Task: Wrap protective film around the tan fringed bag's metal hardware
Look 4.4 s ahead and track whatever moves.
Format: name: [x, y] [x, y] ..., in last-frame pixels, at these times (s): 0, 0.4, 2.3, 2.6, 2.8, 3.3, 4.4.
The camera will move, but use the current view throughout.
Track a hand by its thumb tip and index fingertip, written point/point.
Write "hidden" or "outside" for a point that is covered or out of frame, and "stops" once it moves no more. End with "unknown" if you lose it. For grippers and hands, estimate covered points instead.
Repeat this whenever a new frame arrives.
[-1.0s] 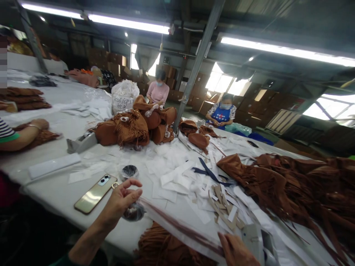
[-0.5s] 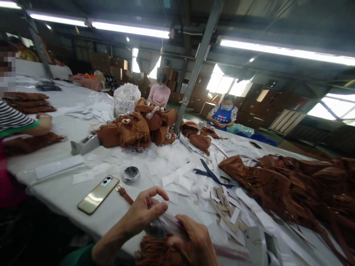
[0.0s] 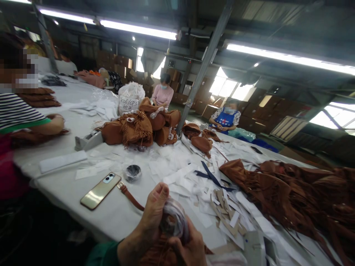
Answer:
strap wrapped in clear film: [174, 220] [177, 235] [183, 239] [182, 243] [183, 244] [180, 247] [180, 255]
left hand: [167, 185]/[163, 194] [185, 259]/[184, 237] [188, 238]/[190, 214] [193, 247]/[190, 240] [186, 225]/[182, 226] [191, 251]/[188, 243] [191, 250]/[188, 238]
right hand: [174, 234]/[175, 209] [175, 245]/[176, 229] unknown

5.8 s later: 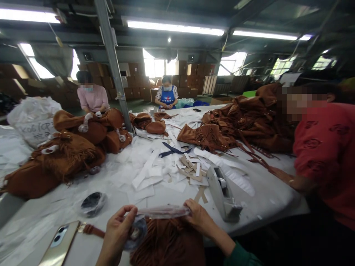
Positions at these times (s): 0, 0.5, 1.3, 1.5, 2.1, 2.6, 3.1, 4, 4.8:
strap wrapped in clear film: [142, 224] [150, 218] [143, 223] [147, 220] [162, 218] [167, 223] [164, 222] [161, 219] [166, 238]
left hand: [136, 206]/[135, 210] [151, 208]/[146, 213] [124, 202]/[130, 207] [155, 215]/[153, 208] [155, 199]/[155, 203] [166, 221]/[169, 223] [159, 228]/[161, 227] [155, 229]/[156, 229] [158, 247]/[159, 251]
right hand: [186, 213]/[185, 209] [177, 194]/[175, 199] [143, 229]/[153, 220] [151, 225]/[154, 222] [165, 219]/[166, 217] [172, 220]/[170, 221] [171, 226]/[171, 210] [189, 205]/[183, 210] [187, 217]/[182, 222]

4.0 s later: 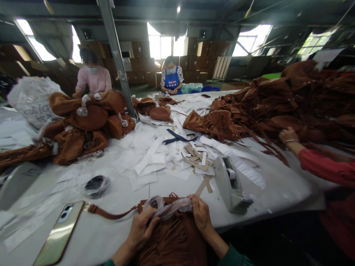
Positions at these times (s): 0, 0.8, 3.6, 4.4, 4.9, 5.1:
strap wrapped in clear film: [164, 208] [169, 228] [168, 222] [171, 240] stops
small cardboard strip: hidden hidden [176, 241] [158, 240] [164, 248] [158, 234]
left hand: [158, 217]/[159, 217] [160, 239]/[160, 242] [153, 221]/[156, 240] [159, 250]/[160, 237] [156, 237]/[155, 240] [159, 239]/[156, 245]
right hand: [195, 195]/[188, 200] [192, 208]/[186, 212] [182, 249]/[184, 256] [165, 254]/[162, 253] outside/[169, 255] [174, 259]/[168, 257]

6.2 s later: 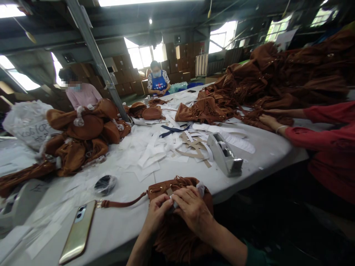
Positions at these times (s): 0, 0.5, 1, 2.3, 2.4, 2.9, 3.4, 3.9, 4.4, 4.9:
strap wrapped in clear film: [177, 199] [175, 201] [174, 199] [179, 201] [180, 199] [180, 188] [178, 190] [177, 190] [178, 189] [173, 196]
small cardboard strip: [170, 194] [171, 196] [172, 202] [177, 198] [177, 200] [171, 195] [171, 195] [171, 196] [172, 195] [172, 202]
piece of clear tape: hidden hidden hidden hidden hidden hidden hidden [240, 168] [237, 190] [175, 206]
left hand: [172, 199]/[169, 206] [172, 195]/[171, 203] [179, 205]/[176, 208] [177, 198]/[174, 202] [178, 199]/[174, 204] [170, 195]/[168, 201] [169, 196]/[169, 201] [169, 194]/[168, 201] [170, 195]/[169, 201] [172, 209]/[172, 209]
right hand: [175, 206]/[171, 197] [175, 211]/[172, 204] [180, 205]/[171, 201] [185, 198]/[178, 198] [185, 201]/[177, 199] [243, 153]/[241, 153] unknown

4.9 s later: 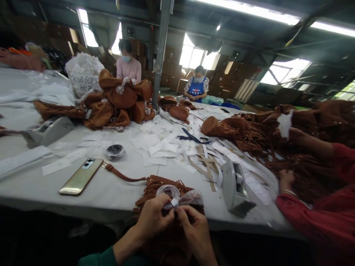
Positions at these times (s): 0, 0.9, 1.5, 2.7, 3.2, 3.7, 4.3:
tan fringed bag: [168, 222] [168, 222] [168, 222] [168, 222] [168, 222] [168, 222] [171, 209]
strap wrapped in clear film: [177, 198] [177, 198] [182, 202] [184, 204] [195, 189] [206, 185] [207, 185]
small cardboard strip: [174, 202] [174, 202] [180, 204] [178, 203] [199, 185] [208, 182] hidden
left hand: [170, 208]/[170, 208] [171, 208]/[173, 201] [179, 202]/[177, 201] [173, 195]/[174, 208] [163, 185]/[164, 185] [126, 179]/[126, 179] [120, 138]/[128, 139]
right hand: [179, 208]/[176, 215] [177, 205]/[174, 209] [183, 206]/[190, 200] [183, 210]/[190, 198] [202, 189]/[202, 183] [209, 184]/[212, 185] [210, 186]/[214, 184]

